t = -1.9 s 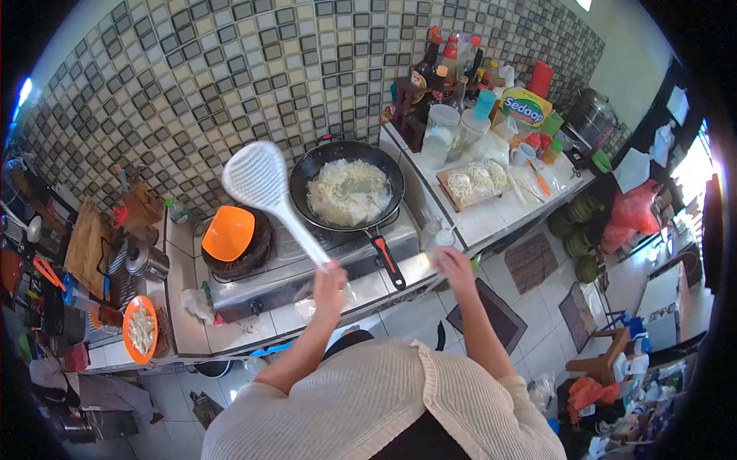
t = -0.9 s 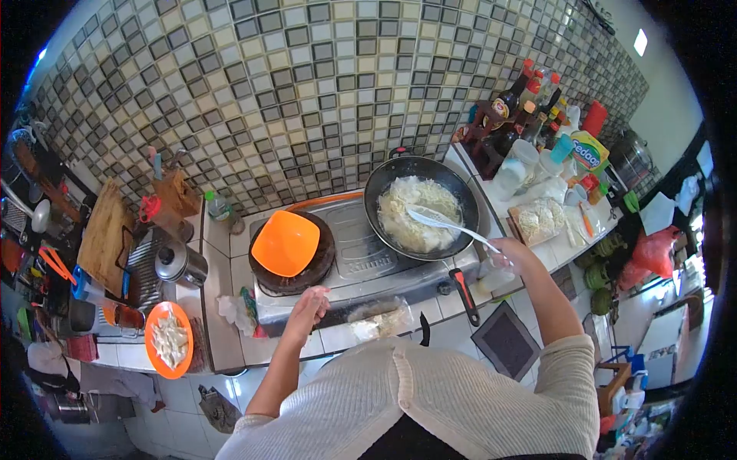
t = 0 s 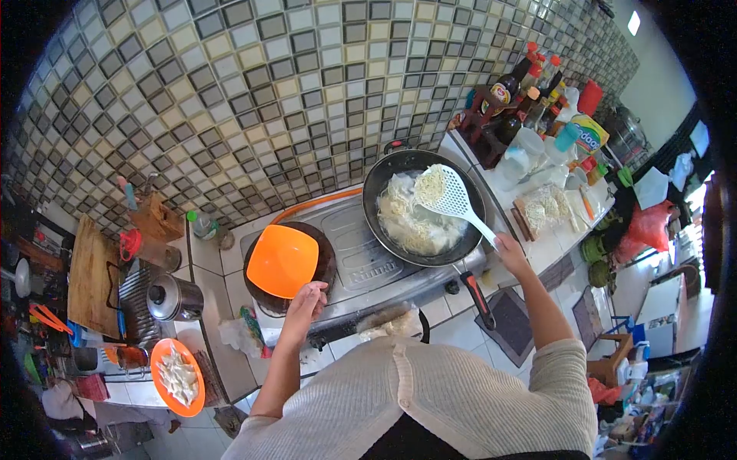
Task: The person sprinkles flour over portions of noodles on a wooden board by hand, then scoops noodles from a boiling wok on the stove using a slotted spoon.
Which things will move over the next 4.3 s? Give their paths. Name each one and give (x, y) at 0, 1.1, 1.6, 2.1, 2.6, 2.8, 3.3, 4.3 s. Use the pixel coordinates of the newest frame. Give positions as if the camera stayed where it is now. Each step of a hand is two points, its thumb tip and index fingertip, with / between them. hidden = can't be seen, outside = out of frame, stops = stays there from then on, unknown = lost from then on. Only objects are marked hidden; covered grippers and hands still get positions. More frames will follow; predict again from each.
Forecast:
white slotted spoon: (458, 204) (461, 204) (468, 213) (451, 202) (462, 199) (462, 202) (460, 203) (456, 225)
left hand: (317, 291)/(325, 287) (312, 295)/(320, 291) (310, 293)/(320, 288) (307, 294)/(317, 289) stops
right hand: (496, 239)/(494, 239) (500, 243)/(501, 241) (498, 247)/(499, 246) (478, 234)/(475, 238) (495, 240)/(495, 241) (494, 242)/(496, 244) (492, 246)/(492, 243) (489, 249)/(486, 258)

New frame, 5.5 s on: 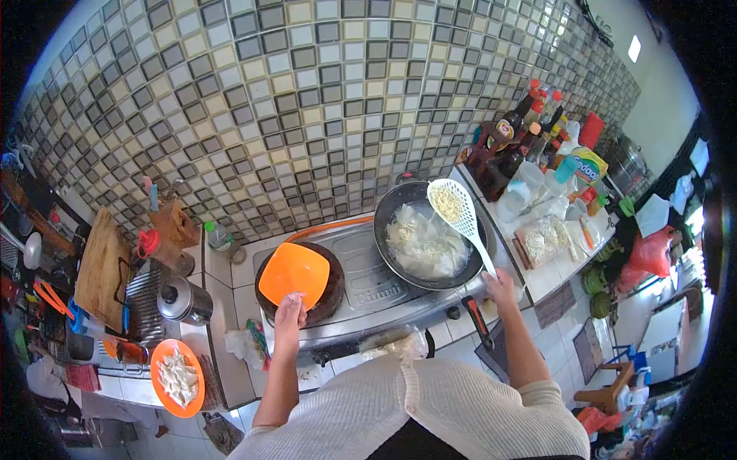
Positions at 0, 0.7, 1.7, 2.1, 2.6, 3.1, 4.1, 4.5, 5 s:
white slotted spoon: (465, 223) (458, 245) (459, 237) (465, 239) (468, 228) (466, 245) (462, 231) (465, 230) (456, 236)

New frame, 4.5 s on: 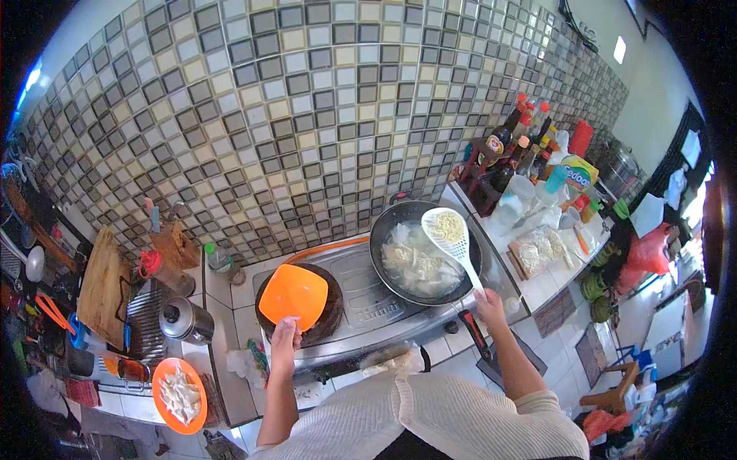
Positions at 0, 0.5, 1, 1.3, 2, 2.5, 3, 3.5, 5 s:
white slotted spoon: (458, 246) (450, 252) (455, 257) (448, 257) (460, 242) (450, 249) (456, 259) (447, 253) (461, 234)

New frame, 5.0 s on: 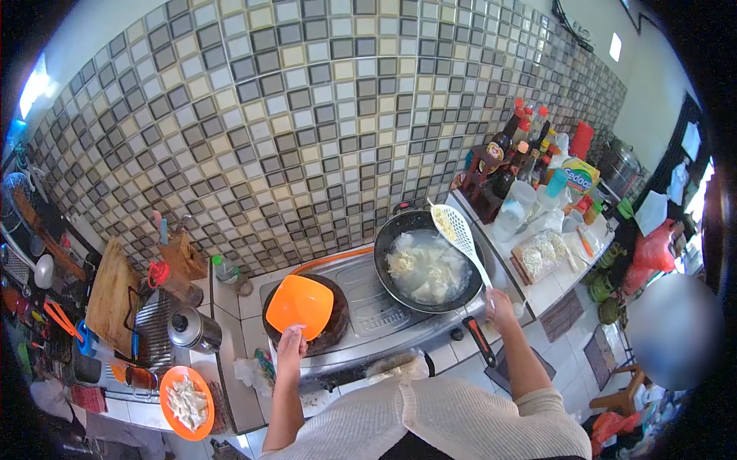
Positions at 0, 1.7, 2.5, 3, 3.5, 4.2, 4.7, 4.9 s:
white slotted spoon: (463, 242) (463, 244) (446, 259) (454, 244) (464, 249) (468, 259) (466, 255) (467, 251)
left hand: (297, 329)/(304, 329) (293, 329)/(301, 328) (296, 328)/(304, 327) (295, 332)/(302, 331) (323, 338)/(330, 336) (340, 371)/(346, 373) (297, 399)/(305, 396) (290, 401)/(304, 399)
right hand: (488, 289)/(487, 295) (481, 289)/(483, 295) (467, 283)/(474, 288) (480, 287)/(479, 294) (487, 294)/(490, 298) (490, 298)/(491, 301) (490, 290)/(492, 294) (491, 288)/(493, 293)

